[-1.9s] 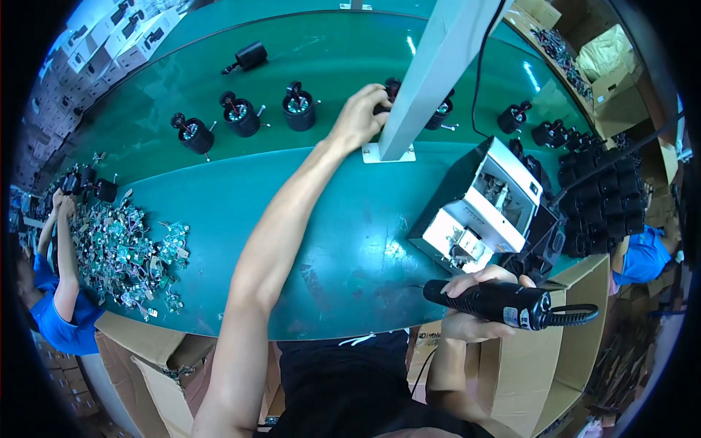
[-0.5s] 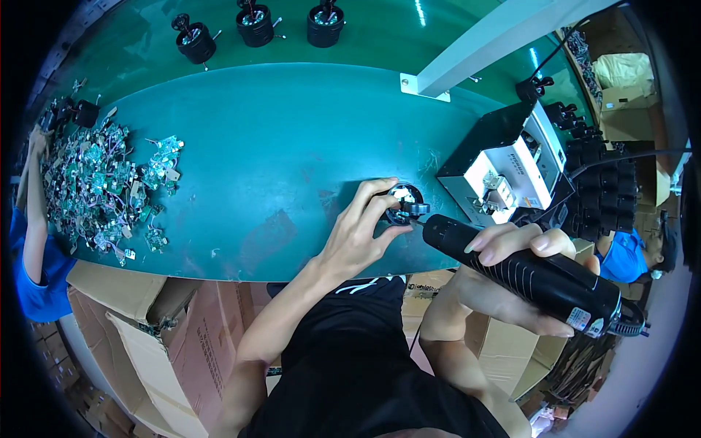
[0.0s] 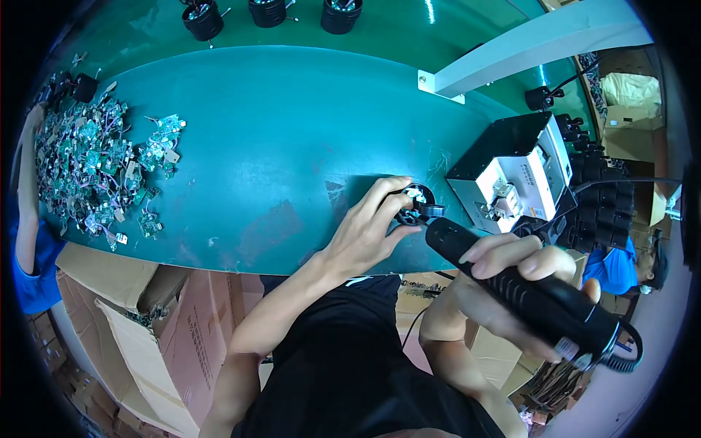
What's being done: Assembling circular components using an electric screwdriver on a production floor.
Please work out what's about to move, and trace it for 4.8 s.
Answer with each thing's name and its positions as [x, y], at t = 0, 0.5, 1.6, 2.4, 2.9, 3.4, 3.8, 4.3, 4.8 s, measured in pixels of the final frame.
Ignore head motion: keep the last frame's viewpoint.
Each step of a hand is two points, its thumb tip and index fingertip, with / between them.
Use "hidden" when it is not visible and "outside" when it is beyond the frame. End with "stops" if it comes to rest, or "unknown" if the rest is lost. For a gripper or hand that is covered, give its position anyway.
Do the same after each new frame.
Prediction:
black electric screwdriver: [528, 296] [581, 301] [558, 273] [558, 270] [555, 276] [555, 273] [558, 271] [558, 258] [570, 295]
black cylindrical housing with bracket: [415, 205] [409, 205] [423, 224] [424, 224] [423, 223] [425, 224] [427, 225] [426, 226] [399, 176]
left hand: [408, 227]/[410, 204] [412, 225]/[409, 188] [417, 243]/[427, 199] stops
right hand: [551, 377]/[615, 275] [587, 374]/[639, 303] [585, 343]/[625, 253] [587, 338]/[628, 235] [581, 349]/[629, 253] [584, 348]/[629, 253] [584, 349]/[630, 248] [591, 330]/[624, 215] [586, 352]/[625, 276]

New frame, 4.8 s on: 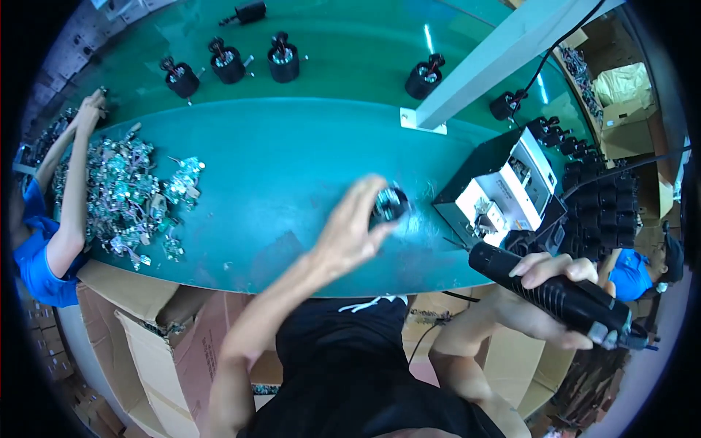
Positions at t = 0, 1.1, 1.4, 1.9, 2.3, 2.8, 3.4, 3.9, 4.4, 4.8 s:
black electric screwdriver: [553, 293] [515, 286] [567, 300] [540, 296] [517, 286] [509, 293] [495, 289] [566, 258] [534, 283] [528, 273]
black cylindrical housing with bracket: [388, 205] [314, 65] stops
black cylindrical housing with bracket: [424, 80] [418, 73] [399, 183] [401, 228] [406, 231] [407, 231] [407, 232] [403, 233] [412, 243] [410, 241]
left hand: [390, 215]/[384, 175] [413, 89]/[401, 74] [391, 210]/[378, 194] [404, 249]/[391, 239] [407, 254]/[398, 239] [408, 255]/[397, 242] [410, 254]/[400, 240] [407, 252]/[398, 210] [405, 261]/[409, 220] [405, 261]/[409, 220]
right hand: [579, 349]/[613, 264] [538, 336]/[563, 269] [577, 360]/[618, 288] [577, 343]/[602, 256] [553, 354]/[592, 265] [547, 369]/[594, 269] [514, 377]/[580, 263] [599, 308]/[612, 228] [570, 349]/[606, 259] [565, 346]/[600, 244]

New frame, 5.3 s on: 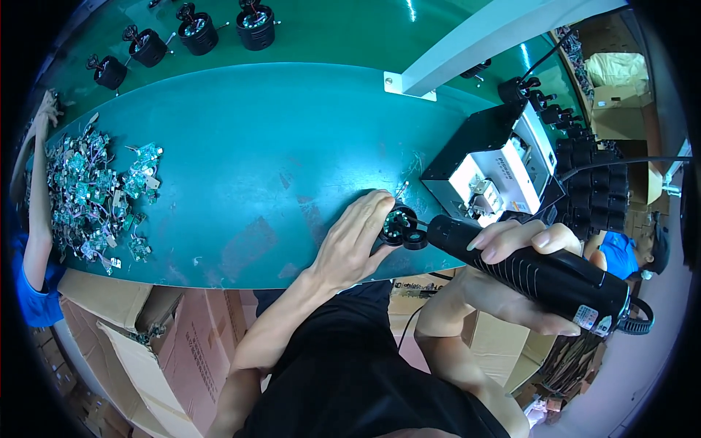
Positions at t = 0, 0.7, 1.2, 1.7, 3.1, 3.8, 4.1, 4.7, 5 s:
black electric screwdriver: [533, 274] [551, 290] [507, 260] [515, 258] [559, 269] [591, 273] [573, 263] [564, 262] [555, 280]
black cylindrical housing with bracket: [399, 226] [367, 152] [300, 24] stops
black cylindrical housing with bracket: [475, 69] [475, 69] [475, 69] [467, 56] [389, 204] [388, 204] [392, 203] stops
left hand: [393, 242]/[394, 200] [372, 173]/[361, 129] [379, 18]/outside [451, 53]/[454, 48] [385, 229]/[386, 219] [384, 231]/[383, 220] [388, 227]/[386, 214] stops
right hand: [565, 354]/[615, 247] [573, 347]/[610, 261] [521, 302]/[543, 232] [531, 303]/[549, 242] [590, 315]/[601, 230] [609, 333]/[636, 269] [593, 329]/[618, 240] [584, 324]/[620, 249] [588, 330]/[615, 249]

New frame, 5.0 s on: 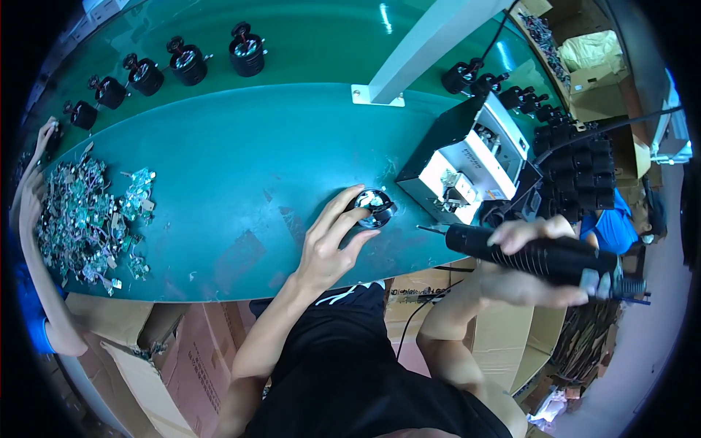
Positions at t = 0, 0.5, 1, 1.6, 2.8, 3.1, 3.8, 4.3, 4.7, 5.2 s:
black electric screwdriver: [537, 257] [499, 260] [498, 260] [485, 269] [519, 255] [513, 249] [513, 243] [532, 253] [521, 251] [529, 263]
black cylindrical housing with bracket: [372, 208] [375, 207] [375, 208] [376, 209] [382, 220] [383, 220] [386, 220] [272, 40] [256, 47] [256, 47]
left hand: [372, 230]/[367, 214] [373, 230]/[368, 212] [373, 231]/[370, 212] [373, 230]/[371, 212] [371, 239]/[379, 197] unknown
right hand: [580, 303]/[595, 217] [548, 330]/[579, 233] [551, 333]/[585, 230] [526, 350]/[574, 228] [560, 323]/[594, 226] [559, 321]/[590, 215] [560, 317]/[590, 202] [569, 310]/[594, 235] [569, 293]/[587, 230] [574, 300]/[589, 247]

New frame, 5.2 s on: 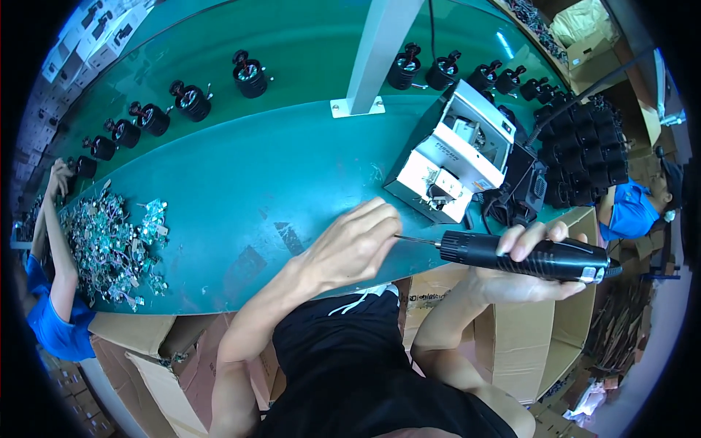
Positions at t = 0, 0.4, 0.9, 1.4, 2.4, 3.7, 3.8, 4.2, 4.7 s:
black electric screwdriver: [526, 255] [535, 260] [488, 244] [487, 243] [510, 249] [437, 257] [464, 270] [530, 218] [493, 239]
black cylindrical housing with bracket: [403, 70] [403, 70] [403, 70] [400, 68] [356, 214] [362, 214] [360, 216] [354, 214] [365, 222]
left hand: [388, 237]/[394, 233] [468, 130]/[476, 121] [330, 60]/[335, 55] [392, 75]/[395, 71] [364, 238]/[358, 228] [368, 236]/[357, 220] [363, 237]/[352, 220] [365, 235]/[346, 197] [364, 243]/[357, 201]
right hand: [582, 292]/[593, 228] [584, 302]/[596, 240] [520, 285]/[529, 214] [508, 281]/[523, 216] [569, 305]/[577, 197] [489, 351]/[506, 201] [520, 371]/[566, 233] [575, 268]/[578, 168] [555, 314]/[576, 187]

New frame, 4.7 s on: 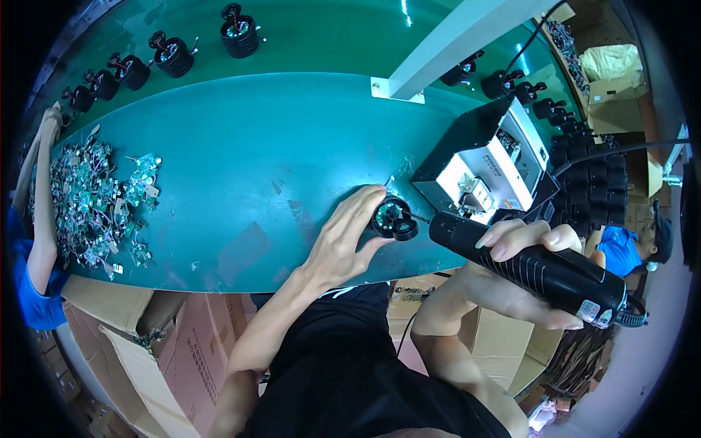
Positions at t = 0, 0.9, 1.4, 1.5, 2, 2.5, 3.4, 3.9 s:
black electric screwdriver: [532, 268] [548, 296] [503, 263] [504, 259] [506, 260] [544, 294] [516, 276] [520, 294]
black cylindrical housing with bracket: [391, 217] [362, 168] [295, 30] stops
black cylindrical housing with bracket: [459, 71] [459, 71] [459, 71] [459, 71] [444, 69] [350, 46] [382, 211] [382, 210]
left hand: [382, 238]/[387, 194] [360, 190]/[355, 147] [315, 22]/[312, 2] [371, 29]/[385, 19] [434, 65]/[439, 63] [333, 69]/[330, 44] [380, 235]/[377, 225] [381, 234]/[378, 222]
right hand: [569, 343]/[613, 244] [569, 361]/[617, 278] [520, 303]/[535, 233] [523, 304]/[539, 233] [521, 300]/[541, 237] [555, 362]/[601, 294] [559, 344]/[594, 249] [550, 370]/[603, 275]

